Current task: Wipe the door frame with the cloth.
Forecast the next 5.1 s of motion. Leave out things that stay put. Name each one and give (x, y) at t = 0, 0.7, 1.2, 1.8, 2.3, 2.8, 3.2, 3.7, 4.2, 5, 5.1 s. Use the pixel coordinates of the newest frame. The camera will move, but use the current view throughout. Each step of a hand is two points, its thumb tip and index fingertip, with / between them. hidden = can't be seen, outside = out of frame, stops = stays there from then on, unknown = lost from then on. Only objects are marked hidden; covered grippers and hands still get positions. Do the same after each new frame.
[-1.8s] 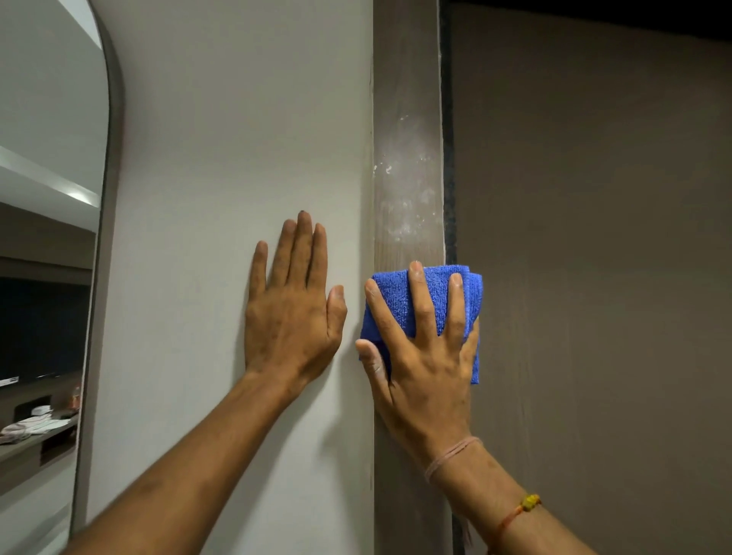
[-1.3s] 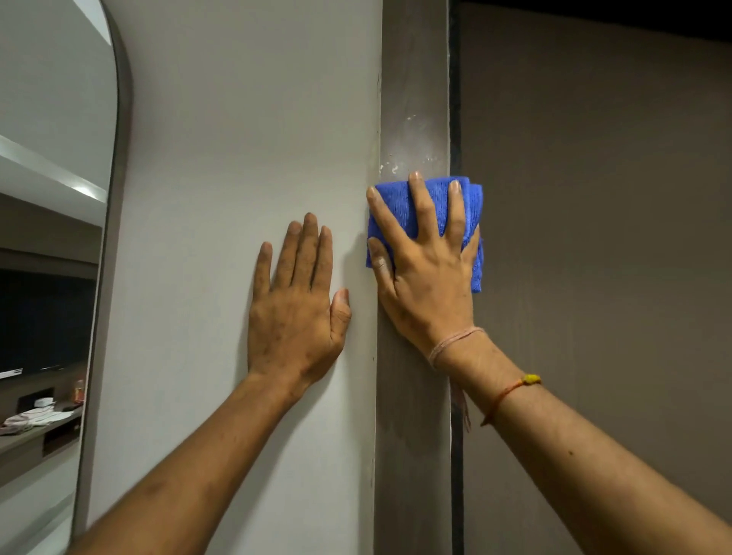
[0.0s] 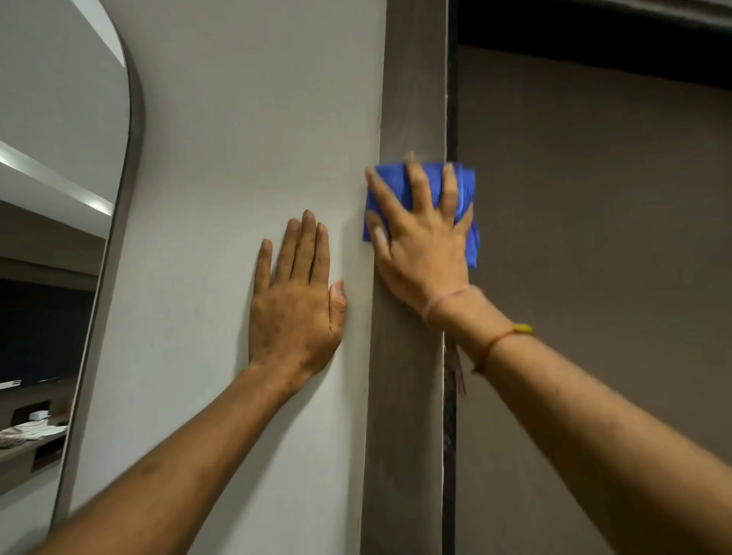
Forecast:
blue cloth: (421, 213) (422, 169) (420, 199) (420, 268) (421, 267) (421, 316) (422, 236) (419, 224) (417, 228) outside outside
left hand: (337, 279)/(317, 222) (336, 277)/(314, 218) (336, 276)/(317, 219) (346, 235)/(325, 177) (341, 248)/(325, 189) (340, 248)/(324, 191) (342, 250)/(324, 192) (341, 248)/(322, 192) (342, 250)/(323, 194) outside unknown
right hand: (369, 215)/(375, 164) (373, 166)/(381, 117) (373, 203)/(378, 152) (369, 271)/(379, 219) (368, 272)/(378, 222) (369, 320)/(378, 266) (367, 233)/(384, 180) (361, 230)/(373, 171) (359, 238)/(373, 178) outside unknown

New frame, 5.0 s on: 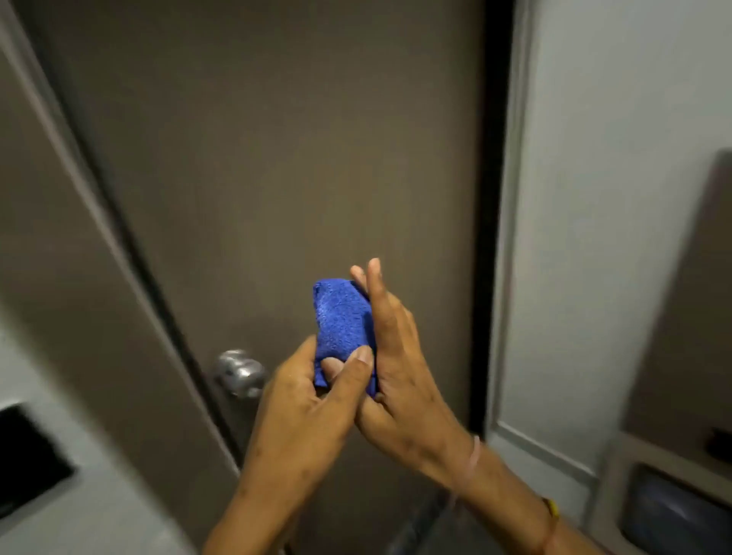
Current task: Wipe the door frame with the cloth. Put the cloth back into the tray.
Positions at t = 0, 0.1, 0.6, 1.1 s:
blue cloth: (344, 332) (451, 375) outside (718, 528)
left hand: (375, 352)/(378, 348) (461, 388)/(470, 389) outside (702, 519)/(681, 495)
right hand: (323, 363)/(372, 258) (428, 407)/(508, 300) outside (728, 532)/outside

